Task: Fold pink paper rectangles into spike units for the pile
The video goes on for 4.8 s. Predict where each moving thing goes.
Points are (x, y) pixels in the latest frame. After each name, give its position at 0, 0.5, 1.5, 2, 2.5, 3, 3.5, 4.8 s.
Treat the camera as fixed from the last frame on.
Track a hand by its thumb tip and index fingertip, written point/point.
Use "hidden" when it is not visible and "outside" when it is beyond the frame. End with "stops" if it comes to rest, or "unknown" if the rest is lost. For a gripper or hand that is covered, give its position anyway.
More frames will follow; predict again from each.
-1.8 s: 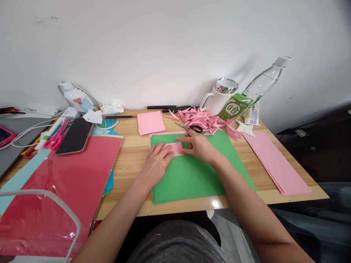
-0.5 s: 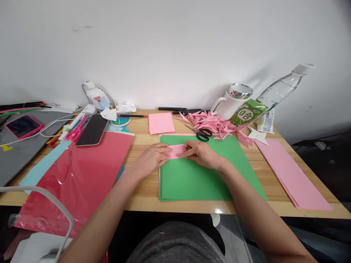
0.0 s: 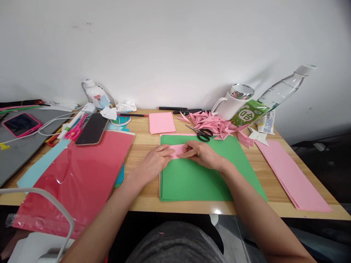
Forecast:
left hand: (170, 160)/(173, 162) (172, 162)/(174, 163) (175, 156)/(180, 152) (170, 156)/(173, 157) (170, 156)/(170, 157) (175, 158)/(171, 148) (174, 156)/(171, 156) (167, 156)/(173, 156)
right hand: (185, 156)/(177, 157) (185, 155)/(178, 153) (184, 152)/(179, 146) (190, 151)/(187, 147) (191, 152)/(189, 149) (191, 152)/(190, 148) (185, 149)/(185, 137) (178, 165)/(179, 166)

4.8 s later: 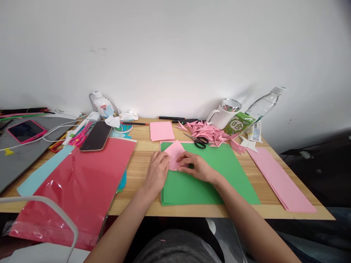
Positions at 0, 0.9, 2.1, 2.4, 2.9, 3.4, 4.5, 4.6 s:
left hand: (168, 161)/(174, 161) (183, 186)/(180, 172) (182, 185)/(180, 172) (181, 185)/(180, 172) (180, 186)/(179, 174) (180, 185)/(180, 174) (183, 179)/(177, 168) (183, 179)/(178, 169)
right hand: (179, 169)/(179, 171) (177, 161)/(181, 162) (178, 161)/(178, 158) (178, 160)/(178, 158) (177, 160)/(178, 158) (177, 160)/(178, 158) (180, 164)/(179, 165) (181, 164)/(181, 165)

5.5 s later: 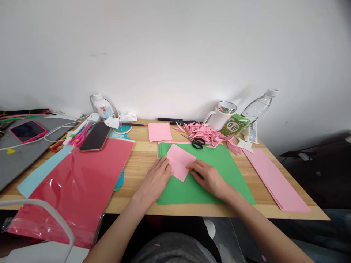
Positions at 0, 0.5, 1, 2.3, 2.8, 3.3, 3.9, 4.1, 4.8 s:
left hand: (172, 173)/(172, 171) (169, 167)/(169, 170) (169, 167)/(169, 170) (171, 178)/(175, 170) (169, 179)/(174, 170) (171, 184)/(173, 172) (173, 178)/(174, 172) (174, 177)/(173, 174) (176, 168)/(174, 173)
right hand: (193, 172)/(186, 169) (184, 180)/(178, 179) (181, 178)/(178, 180) (179, 163)/(175, 162) (179, 162)/(176, 162) (179, 163)/(176, 161) (179, 163)/(176, 161) (179, 162)/(176, 162) (180, 164)/(179, 164)

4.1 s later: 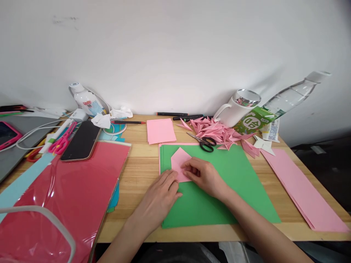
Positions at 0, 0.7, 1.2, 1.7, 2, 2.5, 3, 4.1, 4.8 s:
small pink paper square: (181, 166) (182, 165) (183, 167) (185, 166) (187, 166) (186, 166) (189, 170) (179, 176) (178, 175)
left hand: (181, 193)/(179, 188) (183, 181)/(181, 186) (182, 179)/(185, 183) (182, 179)/(184, 180) (185, 180)/(186, 179) (176, 177)/(183, 178) (178, 183)/(182, 182) (170, 181)/(180, 173) (169, 191)/(176, 184)
right hand: (186, 171)/(182, 170) (187, 172)/(186, 173) (189, 172)/(188, 174) (191, 179)/(190, 182) (201, 180)/(198, 182) (202, 181)/(200, 183) (208, 178)/(201, 177) (184, 182)/(187, 186) (182, 180)/(185, 182)

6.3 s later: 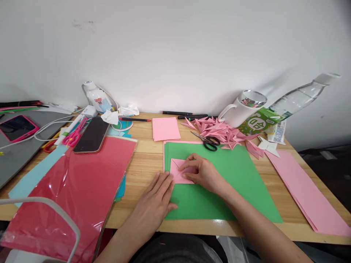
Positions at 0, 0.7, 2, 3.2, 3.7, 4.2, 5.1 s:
small pink paper square: (181, 172) (181, 172) (180, 170) (187, 175) (183, 169) (182, 176) (183, 173)
left hand: (178, 206)/(177, 184) (177, 207)/(177, 186) (182, 207)/(181, 184) (182, 202)/(181, 187) (175, 185)/(177, 178) (176, 181)/(181, 174) (179, 182)/(182, 173)
right hand: (184, 175)/(179, 172) (185, 174)/(179, 171) (181, 179)/(181, 182) (211, 179)/(198, 178) (204, 184)/(193, 180) (193, 192)/(188, 193) (186, 175)/(189, 179)

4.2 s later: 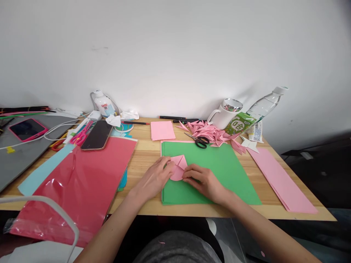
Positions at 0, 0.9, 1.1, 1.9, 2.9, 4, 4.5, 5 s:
left hand: (172, 171)/(176, 167) (174, 173)/(177, 166) (176, 175)/(177, 166) (180, 181)/(179, 163) (176, 172)/(179, 164) (178, 171)/(179, 167) (178, 173)/(178, 169) (178, 174)/(179, 169)
right hand: (186, 179)/(182, 181) (181, 169)/(183, 172) (181, 168)/(184, 171) (180, 167)/(183, 170) (181, 167)/(182, 167) (182, 167)/(181, 169) (180, 172)/(179, 171) (192, 172)/(190, 171)

